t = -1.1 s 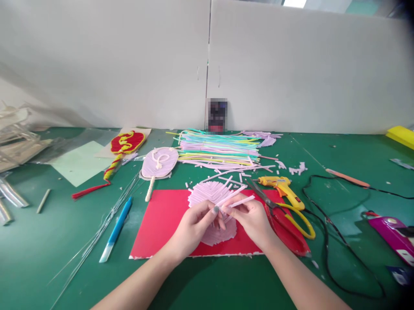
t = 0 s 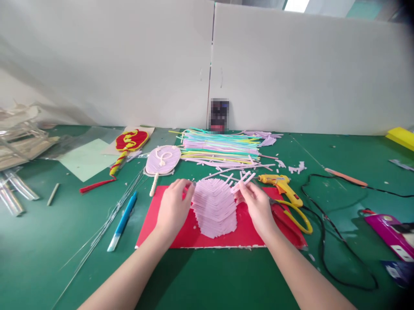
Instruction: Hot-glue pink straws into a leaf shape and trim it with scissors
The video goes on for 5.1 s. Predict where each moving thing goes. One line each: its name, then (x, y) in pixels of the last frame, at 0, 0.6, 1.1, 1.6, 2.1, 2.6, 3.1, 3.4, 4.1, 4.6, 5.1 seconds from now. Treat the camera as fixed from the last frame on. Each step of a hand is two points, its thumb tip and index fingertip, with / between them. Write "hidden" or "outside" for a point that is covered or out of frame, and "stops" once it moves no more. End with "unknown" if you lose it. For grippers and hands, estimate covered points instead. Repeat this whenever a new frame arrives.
short pink fuzzy straw: (241, 181) (237, 183) (231, 188) (218, 189) (219, 189) (204, 183) (198, 186) (201, 188) (194, 205) (203, 219) (203, 214)
short pink fuzzy straw: (246, 182) (242, 183) (235, 189) (222, 190) (222, 190) (234, 191) (235, 192) (236, 191) (239, 202) (237, 214) (234, 211)
left hand: (193, 186)/(194, 191) (191, 190)/(195, 189) (221, 210)/(217, 203) (213, 203)/(215, 206) (215, 204)/(219, 206) (214, 196)/(214, 200) (212, 198)/(212, 201) (212, 196)/(213, 198) (207, 203)/(209, 209) (215, 252)/(224, 238) (219, 249)/(222, 224)
right hand: (240, 183)/(235, 191) (237, 185)/(234, 193) (225, 196)/(229, 204) (222, 197)/(222, 194) (221, 201)/(221, 200) (223, 196)/(222, 195) (222, 196)/(222, 196) (223, 199)/(223, 199) (237, 197)/(240, 201) (231, 212)/(235, 217) (232, 207)/(235, 211)

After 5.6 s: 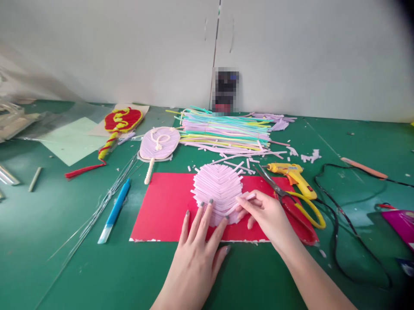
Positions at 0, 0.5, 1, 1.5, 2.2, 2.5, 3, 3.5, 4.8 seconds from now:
left hand: (223, 243)/(229, 220) (224, 243)/(227, 218) (225, 244)/(225, 215) (224, 244)/(229, 216) (214, 207)/(215, 210) (210, 205)/(212, 204) (194, 195)/(195, 200) (189, 192)/(192, 198) (188, 197)/(193, 198)
right hand: (237, 197)/(241, 204) (235, 204)/(243, 205) (242, 204)/(242, 201) (249, 221)/(241, 207) (225, 215)/(225, 217) (226, 215)/(225, 215) stops

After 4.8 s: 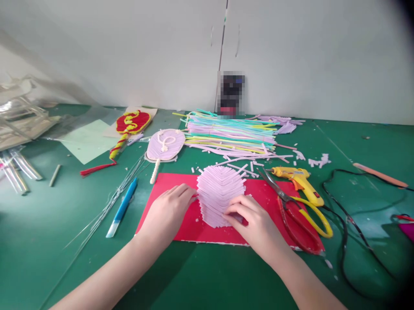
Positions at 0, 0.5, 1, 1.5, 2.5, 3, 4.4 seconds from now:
left hand: (191, 198)/(196, 199) (186, 202)/(195, 199) (168, 180)/(171, 182) (185, 193)/(185, 184) (226, 248)/(220, 210) (227, 247)/(220, 209) (211, 218)/(214, 229)

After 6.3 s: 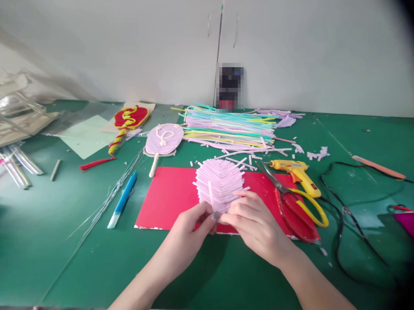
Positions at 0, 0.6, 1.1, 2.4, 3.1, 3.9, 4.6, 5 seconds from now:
left hand: (215, 214)/(212, 229) (214, 220)/(211, 234) (205, 211)/(211, 212) (217, 221)/(219, 204) (222, 238)/(222, 202) (225, 239)/(227, 205) stops
right hand: (232, 216)/(221, 224) (227, 222)/(219, 226) (228, 218)/(223, 223) (229, 203)/(224, 208) (226, 200)/(227, 204) (245, 207)/(233, 194) (249, 205)/(232, 193) (257, 201)/(239, 197)

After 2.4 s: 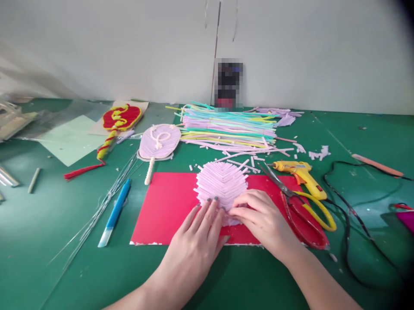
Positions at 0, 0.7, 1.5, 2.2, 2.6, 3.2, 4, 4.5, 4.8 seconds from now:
left hand: (224, 233)/(225, 212) (228, 249)/(227, 210) (232, 251)/(233, 213) (232, 252)/(231, 213) (231, 251)/(232, 213) (232, 252)/(233, 213) (224, 215)/(227, 213) (224, 210)/(224, 213) (223, 209)/(225, 213)
right hand: (235, 212)/(230, 216) (232, 209)/(233, 212) (252, 214)/(238, 200) (256, 211)/(237, 199) (265, 209)/(245, 204) (264, 206)/(246, 203) (264, 208)/(247, 205) (263, 207)/(247, 204) (258, 206)/(247, 203)

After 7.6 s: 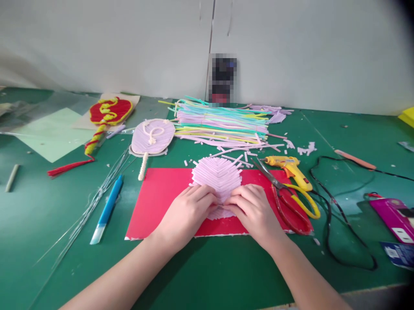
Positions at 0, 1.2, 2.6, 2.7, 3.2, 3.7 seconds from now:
short pink fuzzy straw: (204, 194) (203, 195) (205, 202) (205, 202) hidden hidden
left hand: (215, 203)/(217, 206) (223, 238)/(211, 204) (200, 213)/(204, 210) (207, 210)/(210, 209) (219, 198)/(221, 204) (219, 199)/(220, 204)
right hand: (227, 203)/(227, 206) (227, 204)/(225, 206) (239, 193)/(236, 193) (232, 198)/(231, 199) (226, 200)/(224, 202) (227, 200)/(224, 203)

